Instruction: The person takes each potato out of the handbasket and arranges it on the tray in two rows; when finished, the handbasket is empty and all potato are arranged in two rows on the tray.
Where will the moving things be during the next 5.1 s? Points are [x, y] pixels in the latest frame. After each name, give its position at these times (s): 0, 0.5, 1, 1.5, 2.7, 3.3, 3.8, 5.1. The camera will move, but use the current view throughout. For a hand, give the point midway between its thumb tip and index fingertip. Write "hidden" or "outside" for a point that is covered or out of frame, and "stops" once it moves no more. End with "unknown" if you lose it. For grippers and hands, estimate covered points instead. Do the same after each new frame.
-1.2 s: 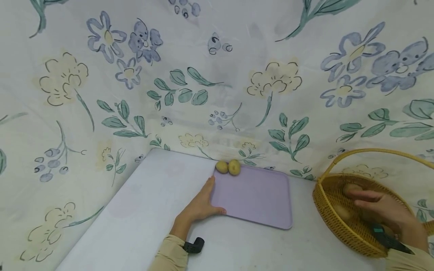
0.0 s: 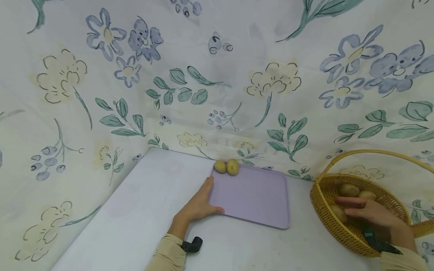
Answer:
yellow-brown potato: [338, 212] [338, 212] [338, 212] [337, 212] [339, 208] [346, 201] [340, 197] [288, 180]
right hand: [335, 205] [334, 206] [332, 208] [332, 211] [335, 204] [343, 197] [337, 193] [284, 178]

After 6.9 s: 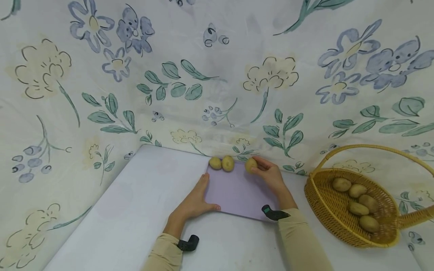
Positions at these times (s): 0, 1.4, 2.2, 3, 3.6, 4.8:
yellow-brown potato: [252, 166] [241, 165] stops
right hand: [248, 163] [238, 162] [236, 162] [236, 162] [245, 161] [303, 176]

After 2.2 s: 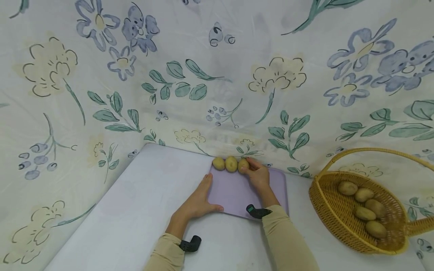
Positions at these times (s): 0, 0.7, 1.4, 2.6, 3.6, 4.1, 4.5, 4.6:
yellow-brown potato: [347, 188] [347, 188] [347, 188] hidden [352, 185] [354, 185] [341, 196] [341, 196]
right hand: [240, 164] [240, 163] [248, 162] [308, 179] [345, 180] [343, 178] unknown

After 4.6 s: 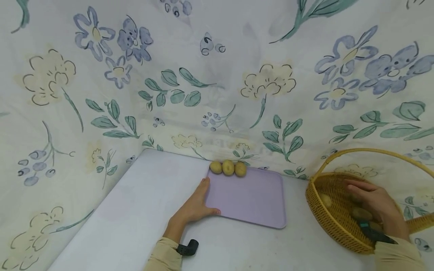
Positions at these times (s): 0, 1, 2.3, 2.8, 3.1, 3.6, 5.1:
yellow-brown potato: [325, 201] [325, 201] [333, 206] [332, 206] [334, 206] [336, 204] [326, 195]
right hand: [338, 185] [331, 195] [328, 204] [329, 204] [330, 203] [331, 202] [323, 190]

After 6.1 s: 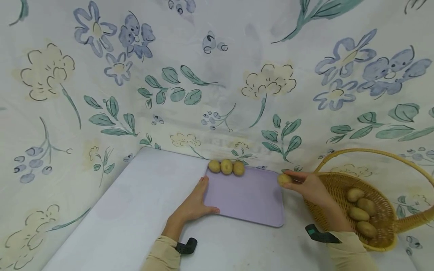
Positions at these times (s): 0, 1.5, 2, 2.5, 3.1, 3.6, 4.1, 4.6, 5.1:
yellow-brown potato: [285, 180] [255, 173] [253, 172] stops
right hand: [278, 178] [250, 171] [247, 169] [245, 169] [245, 168] [248, 168] [269, 165] [298, 177] [332, 181]

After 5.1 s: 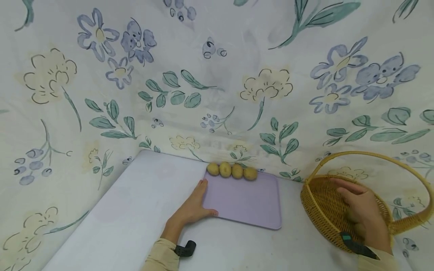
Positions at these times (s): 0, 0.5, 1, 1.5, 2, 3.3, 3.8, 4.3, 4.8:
yellow-brown potato: [350, 197] [350, 198] [349, 198] [338, 190] [318, 193] stops
right hand: [329, 183] [345, 184] [341, 187] [345, 185] [337, 185] [325, 184] [321, 186] [319, 189] [316, 190]

